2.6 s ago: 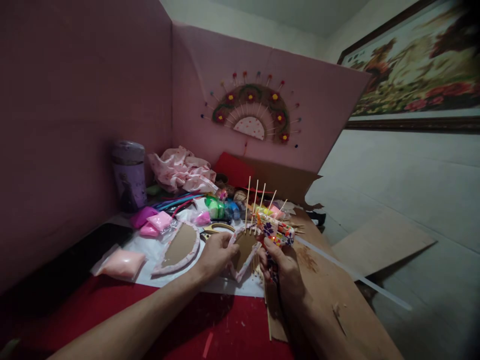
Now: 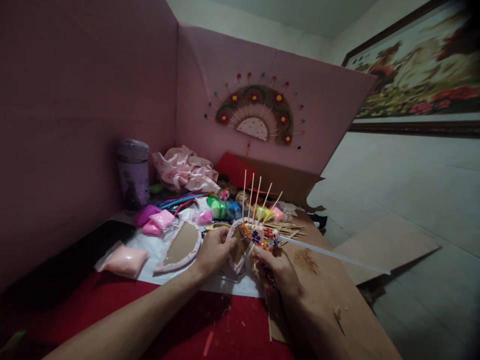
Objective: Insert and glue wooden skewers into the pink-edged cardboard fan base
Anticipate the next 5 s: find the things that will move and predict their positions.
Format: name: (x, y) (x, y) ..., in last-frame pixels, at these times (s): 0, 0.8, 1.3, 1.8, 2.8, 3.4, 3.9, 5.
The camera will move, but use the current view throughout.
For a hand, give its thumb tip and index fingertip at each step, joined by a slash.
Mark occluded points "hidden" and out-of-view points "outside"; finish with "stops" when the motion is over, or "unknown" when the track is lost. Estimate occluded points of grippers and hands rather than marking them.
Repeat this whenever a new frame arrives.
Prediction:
pink-edged cardboard fan base with skewers: (240, 246) (241, 246) (242, 246) (241, 248) (241, 251) (242, 249) (240, 241) (277, 213)
flower-patterned hot glue gun: (263, 238) (264, 237) (264, 237) (265, 236) (267, 237) (276, 234) (315, 239) (320, 278)
left hand: (238, 240)/(239, 240) (237, 240)/(239, 240) (237, 241)/(239, 241) (238, 242)/(240, 240) (237, 243)/(242, 242) (237, 241)/(240, 241) (234, 236)/(235, 236) (222, 219)/(224, 221)
right hand: (255, 245)/(256, 262) (256, 242)/(255, 256) (255, 243)/(253, 256) (256, 243)/(253, 255) (260, 240)/(255, 252) (265, 239)/(259, 251) (310, 251)/(312, 253) (276, 212)/(278, 219)

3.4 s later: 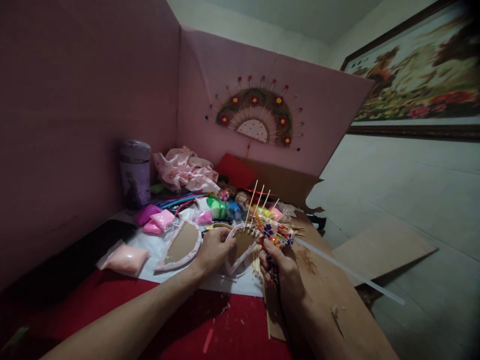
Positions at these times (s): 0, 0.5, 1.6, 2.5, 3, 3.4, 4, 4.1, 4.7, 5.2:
pink-edged cardboard fan base with skewers: (241, 249) (239, 241) (276, 213) (282, 218) (272, 224) (253, 232) (249, 236) (249, 237) (246, 239) (245, 240)
flower-patterned hot glue gun: (275, 234) (313, 239) (315, 276) stops
wooden skewer: hidden hidden hidden hidden (228, 213) (214, 200) (214, 203) (215, 203) (212, 201) (212, 202)
left hand: (236, 241)/(239, 241) (234, 236)/(235, 236) (222, 219)/(223, 221) (256, 237)/(255, 236) (230, 206)/(229, 212) (223, 199)/(217, 202) (232, 207)/(223, 210) (232, 209)/(224, 211) (233, 208)/(225, 212) (230, 205)/(222, 211)
right hand: (264, 239)/(259, 251) (308, 251)/(310, 253) (275, 212)/(277, 219) (284, 217)/(281, 230) (277, 220)/(275, 233) (259, 228)/(261, 242) (253, 231)/(255, 243) (253, 231)/(255, 243) (251, 233)/(252, 243) (249, 234)/(252, 245)

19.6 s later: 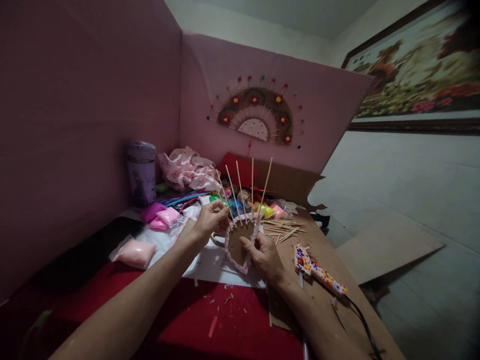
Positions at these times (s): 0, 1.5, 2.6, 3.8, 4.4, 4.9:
pink-edged cardboard fan base with skewers: (241, 242) (242, 241) (244, 247) (248, 244) stops
wooden skewer: (223, 202) (223, 202) (226, 205) (226, 208) (225, 209) (228, 212)
right hand: (242, 238)/(246, 248) (243, 236)/(248, 245) (242, 238)/(245, 246) (248, 231)/(246, 236) (248, 232)/(246, 235) (244, 237)/(243, 233)

